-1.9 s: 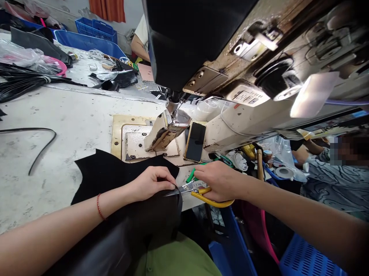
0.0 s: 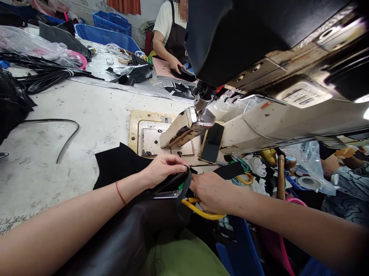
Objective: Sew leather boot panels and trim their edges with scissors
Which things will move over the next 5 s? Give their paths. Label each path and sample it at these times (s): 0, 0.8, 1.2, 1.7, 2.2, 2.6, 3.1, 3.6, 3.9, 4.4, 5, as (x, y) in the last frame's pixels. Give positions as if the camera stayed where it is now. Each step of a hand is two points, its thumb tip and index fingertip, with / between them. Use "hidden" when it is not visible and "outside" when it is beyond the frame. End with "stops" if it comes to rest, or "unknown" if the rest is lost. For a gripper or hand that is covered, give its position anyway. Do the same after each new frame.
scissors with green and yellow handles: (181, 195) (196, 185) (241, 184) (187, 200) (175, 195) (165, 195) (158, 197) (162, 201) (160, 204) (169, 211) (161, 207)
dark leather boot panel: (138, 215) (138, 209) (140, 214) (125, 218) (112, 225) (104, 226) (96, 231) (96, 242) (85, 247) (70, 258) (68, 258)
thin leather trimming strip: (187, 184) (173, 173) (173, 173) (164, 179) (163, 181) (163, 176) (155, 181) (156, 187) (156, 185) (152, 184) (152, 183)
left hand: (190, 168)/(187, 168) (165, 179)/(166, 165) (152, 202)/(152, 197) (152, 193)/(147, 194) (151, 192)/(147, 195) (151, 188)/(147, 190) (133, 216)/(136, 198) (131, 223)/(137, 206) (133, 212)/(129, 205) (127, 208)/(122, 201) (130, 204)/(123, 199)
right hand: (199, 195)/(192, 190) (213, 188)/(207, 188) (259, 197)/(261, 200) (206, 207)/(200, 199) (198, 194)/(188, 193) (187, 196)/(178, 192) (180, 196)/(171, 190) (185, 201)/(176, 197) (186, 205)/(181, 205) (192, 217)/(183, 214) (183, 212)/(175, 210)

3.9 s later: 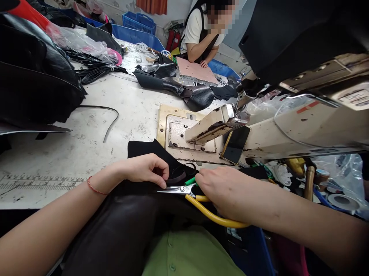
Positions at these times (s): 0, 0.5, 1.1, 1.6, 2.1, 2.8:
scissors with green and yellow handles: (187, 190) (192, 199) (185, 194) (176, 191) (160, 184) (169, 182)
dark leather boot panel: (130, 211) (121, 215) (121, 214) (118, 212) (118, 210) (140, 207)
thin leather trimming strip: (183, 173) (180, 172) (180, 171) (179, 165) (172, 159) (180, 153)
left hand: (166, 191)/(161, 186) (165, 185)/(157, 180) (167, 182)/(159, 178) (169, 174)/(160, 172) (167, 161)/(159, 159) (133, 186)/(142, 175)
right hand: (214, 194)/(208, 193) (216, 208)/(207, 203) (207, 202)/(200, 198) (197, 196)/(190, 192) (180, 188)/(174, 183) (189, 190)/(182, 186)

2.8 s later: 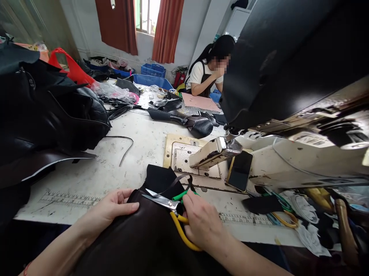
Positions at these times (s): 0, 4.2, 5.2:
scissors with green and yellow handles: (174, 206) (220, 167) outside
dark leather boot panel: (147, 226) (169, 211) (185, 198)
right hand: (193, 217)/(187, 212) (214, 176)/(220, 173) outside

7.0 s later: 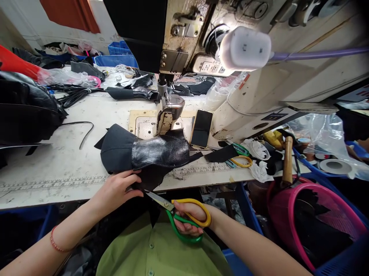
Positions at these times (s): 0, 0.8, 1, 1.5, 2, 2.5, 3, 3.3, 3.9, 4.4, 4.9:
scissors with green and yellow handles: (171, 208) (162, 210) (160, 210) (150, 214) (148, 208) (149, 202) (197, 200) (187, 193) (177, 190) (171, 194) (165, 196)
dark leather boot panel: (147, 156) (147, 157) (147, 158) (145, 159) (146, 161) (146, 159) (149, 163) (148, 164) (145, 164) (142, 162) (140, 161)
left hand: (142, 189)/(140, 184) (143, 192)/(142, 184) (140, 192)/(146, 190) (137, 203)/(144, 201) (138, 217)/(146, 219) (124, 175)/(126, 175) (153, 183)/(152, 190) (151, 182)/(152, 188) (151, 182)/(151, 189) (150, 171)/(144, 183) (146, 165)/(146, 175)
right hand: (170, 199)/(182, 228) (161, 199)/(173, 233) (158, 209)/(170, 238) (155, 209)/(157, 242) (151, 199)/(148, 232) (151, 195)/(155, 224) (202, 211)/(213, 208) (198, 198)/(197, 188) (186, 191)/(188, 186) (178, 196)/(181, 190) (176, 199)/(175, 194)

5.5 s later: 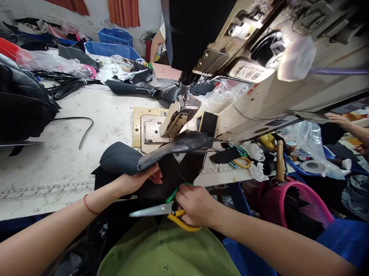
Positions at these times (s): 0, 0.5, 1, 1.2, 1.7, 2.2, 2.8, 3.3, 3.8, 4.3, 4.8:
scissors with green and yellow handles: (170, 209) (161, 154) (166, 150) (164, 151) (193, 207) (187, 206) (188, 203) (187, 203) (186, 211) (181, 211) (175, 209)
dark leather boot panel: (153, 163) (145, 179) (123, 179) (117, 171) (121, 174) (125, 172) (127, 168) (128, 167) (127, 171) (124, 173) (124, 174)
left hand: (160, 165)/(159, 176) (177, 207)/(189, 190) unknown
right hand: (182, 204)/(181, 202) (178, 133)/(173, 139) (166, 165)/(172, 162) (164, 165)/(168, 163) (202, 206)/(201, 232) (189, 196)/(201, 231) (193, 197)/(203, 225) (190, 200)/(201, 228) (193, 204)/(203, 238) (186, 204)/(194, 239) (181, 202)/(187, 233)

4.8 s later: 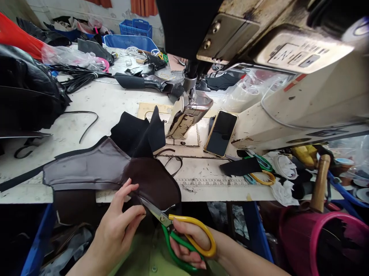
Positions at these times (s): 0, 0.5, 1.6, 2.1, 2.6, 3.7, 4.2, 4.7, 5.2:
scissors with green and yellow handles: (167, 222) (166, 220) (156, 219) (176, 255) (199, 264) (151, 235) (147, 230) (147, 229) (144, 220)
dark leather boot panel: (118, 175) (122, 175) (118, 173) (105, 176) (142, 179) (122, 180) (121, 176) (123, 174) (123, 174)
left hand: (136, 212)/(143, 215) (136, 213)/(140, 219) (115, 199)/(119, 204) (119, 202)/(123, 200) (136, 206)/(143, 211) (119, 208)/(121, 211) (120, 209)/(122, 214) (122, 210)/(122, 214) (121, 211)/(121, 217)
right hand: (175, 216)/(177, 253) (175, 212)/(178, 251) (161, 217)/(166, 249) outside outside (156, 229)/outside (153, 223)/(153, 269) (155, 221)/(152, 267) (152, 214)/(147, 257)

